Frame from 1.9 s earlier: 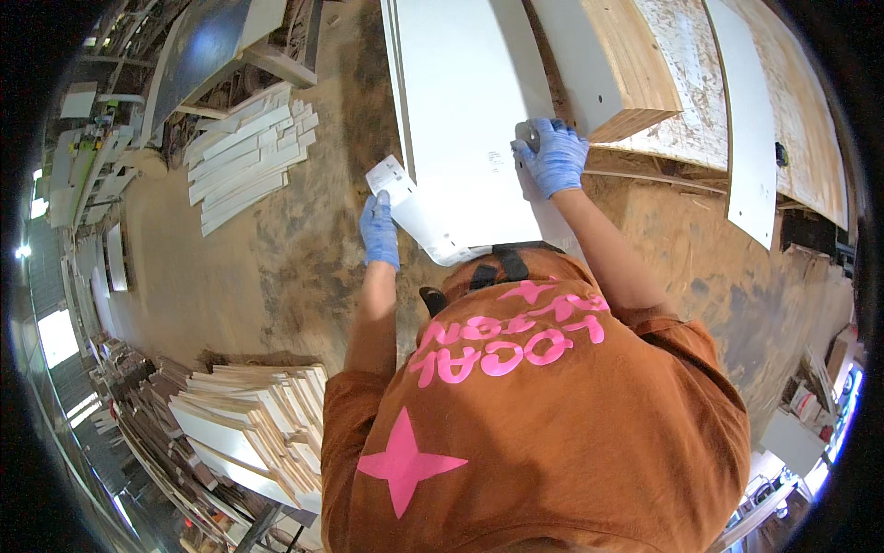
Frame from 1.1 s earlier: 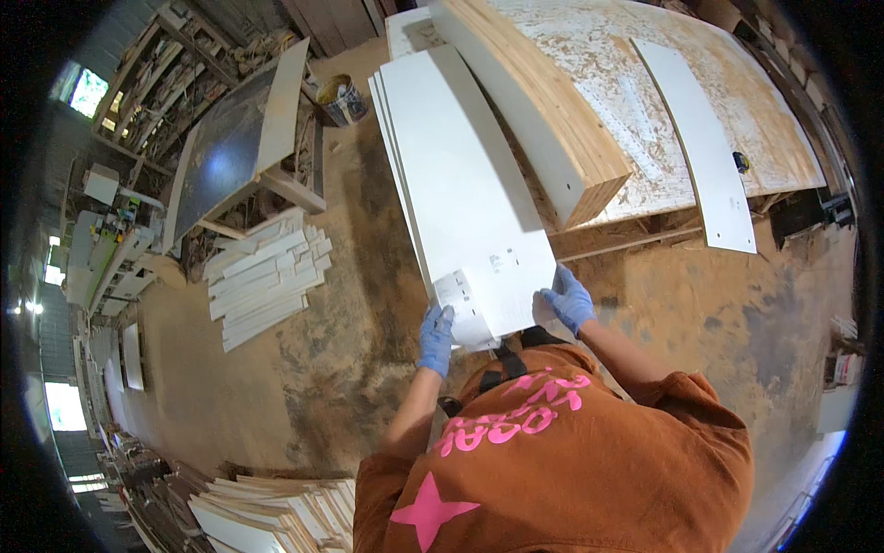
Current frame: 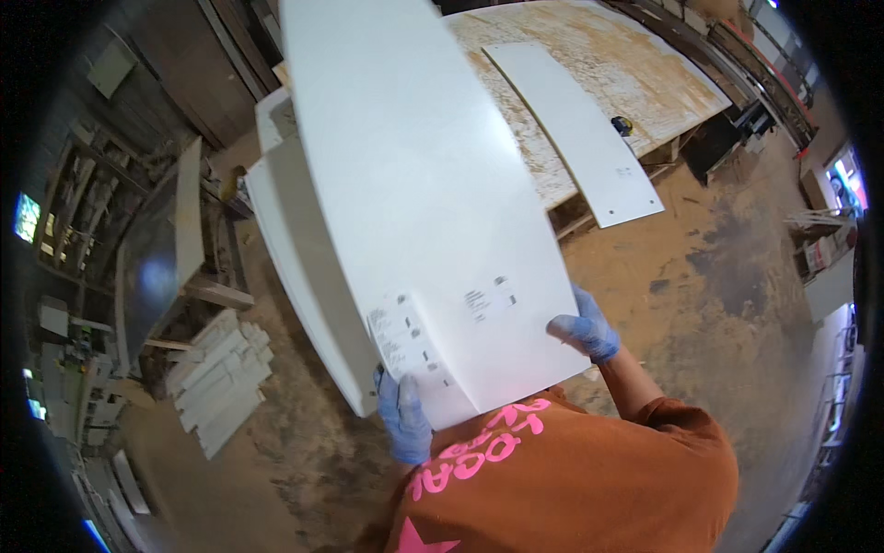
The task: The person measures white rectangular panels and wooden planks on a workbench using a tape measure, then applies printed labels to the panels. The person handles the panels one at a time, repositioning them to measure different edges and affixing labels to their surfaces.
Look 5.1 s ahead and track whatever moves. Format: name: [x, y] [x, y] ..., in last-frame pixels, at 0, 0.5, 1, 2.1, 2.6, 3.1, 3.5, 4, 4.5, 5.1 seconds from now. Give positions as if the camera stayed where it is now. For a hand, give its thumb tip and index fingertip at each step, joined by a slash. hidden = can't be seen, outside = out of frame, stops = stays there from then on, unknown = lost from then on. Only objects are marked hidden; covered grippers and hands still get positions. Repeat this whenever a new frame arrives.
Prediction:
white rectangular panel: [421, 180] [582, 158] [573, 133] stops
white rectangular panel: [301, 263] [301, 263] [301, 263] [301, 263] [301, 263] [301, 263] [301, 263] [327, 270] [320, 277] [488, 161]
strip of printed labels: [418, 359] [582, 264] [545, 252] [386, 380] [380, 396] [332, 465] [359, 414] [371, 390] [366, 384] [474, 317]
small printed label: hidden hidden hidden hidden [392, 372] [407, 326] [406, 329] [409, 323] [405, 320] [564, 274]
left hand: [413, 379]/[408, 356] [573, 259]/[573, 262] [542, 265]/[544, 262] [361, 367]/[374, 358] [349, 386]/[358, 379] [296, 452]/[308, 446] [348, 412]/[352, 411] [352, 392]/[359, 382] [341, 380]/[348, 369] [455, 315]/[460, 306]
right hand: [554, 322]/[539, 287] [657, 256]/[642, 246] [610, 213]/[599, 205] [394, 372]/[390, 368] [398, 361]/[396, 360] [407, 321]/[408, 299] [435, 338]/[434, 314] [438, 341]/[435, 322] [443, 342]/[432, 316] [609, 314]/[584, 281]

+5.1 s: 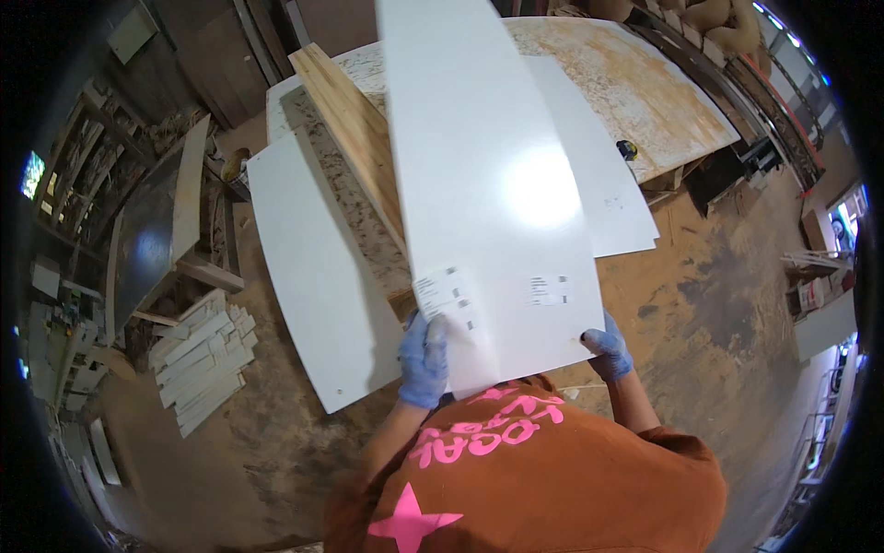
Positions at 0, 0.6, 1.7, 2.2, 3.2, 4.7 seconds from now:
white rectangular panel: [483, 173] [579, 164] [568, 131] stops
white rectangular panel: [315, 270] [315, 270] [315, 270] [315, 270] [315, 270] [362, 225]
strip of printed labels: [456, 325] [584, 265] [342, 372] [345, 380] [344, 393] [414, 417]
small printed label: [550, 290] [631, 237] hidden hidden hidden hidden
small printed label: hidden hidden hidden [322, 382] [339, 379] [468, 348]
left hand: [437, 321]/[443, 312] [573, 257]/[570, 256] [316, 363]/[339, 365] [318, 361]/[328, 356] [324, 384]/[331, 381] [393, 411]/[392, 400]
right hand: [591, 335]/[570, 299] [655, 260]/[647, 253] [350, 357]/[339, 345] [352, 367]/[340, 355] [363, 377]/[363, 374] [499, 361]/[493, 336]

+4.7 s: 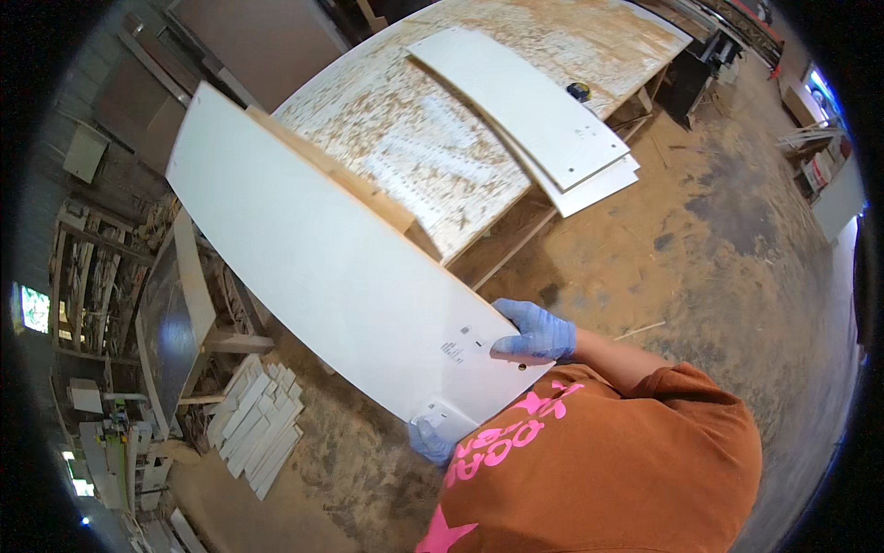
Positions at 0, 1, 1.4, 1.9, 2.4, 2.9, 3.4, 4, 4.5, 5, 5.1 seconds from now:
white rectangular panel: [331, 263] [531, 112] [527, 106] stops
strip of printed labels: [445, 420] [560, 227] [552, 208] [577, 203] [603, 179] [615, 200] [552, 208] [527, 219] stops
black and yellow tape measure: [577, 93] [577, 93] [579, 93] [583, 106] [612, 130] [627, 159] [641, 117] [640, 108] [634, 111] stops
small printed label: [463, 344] [597, 154] [589, 129] stops
left hand: [423, 420]/[421, 410] [539, 212]/[535, 215] [533, 199]/[525, 199] [556, 193]/[550, 180] [602, 163]/[586, 159] [620, 189]/[605, 190] [541, 176]/[533, 184] [518, 177]/[512, 186] stops
right hand: [494, 349]/[485, 326] [617, 173]/[618, 161] [592, 116]/[582, 96] [587, 120]/[576, 102] [614, 145]/[597, 139] [627, 184]/[609, 164] [635, 140]/[633, 130] [635, 123]/[635, 116] [628, 125]/[629, 117] stops

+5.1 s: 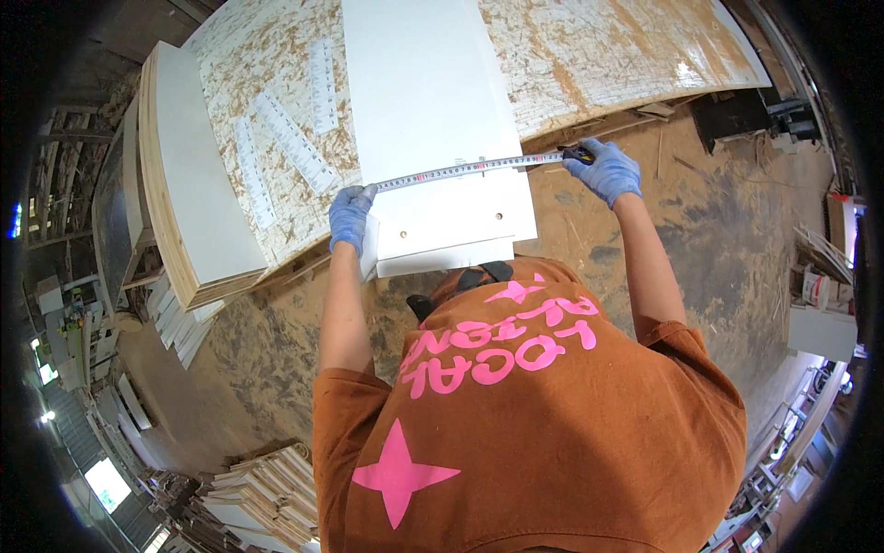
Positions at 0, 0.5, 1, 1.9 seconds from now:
strip of printed labels: [369, 246] [372, 243] [369, 240] [396, 132]
black and yellow tape measure: [579, 155] [569, 167] [551, 243] [528, 328]
left hand: [373, 186]/[367, 192] [375, 187]/[366, 189] [373, 185]/[364, 183] [409, 58]/[402, 53]
right hand: [567, 163]/[584, 148] [559, 179]/[570, 162] [519, 218]/[515, 224] [527, 303]/[518, 315]

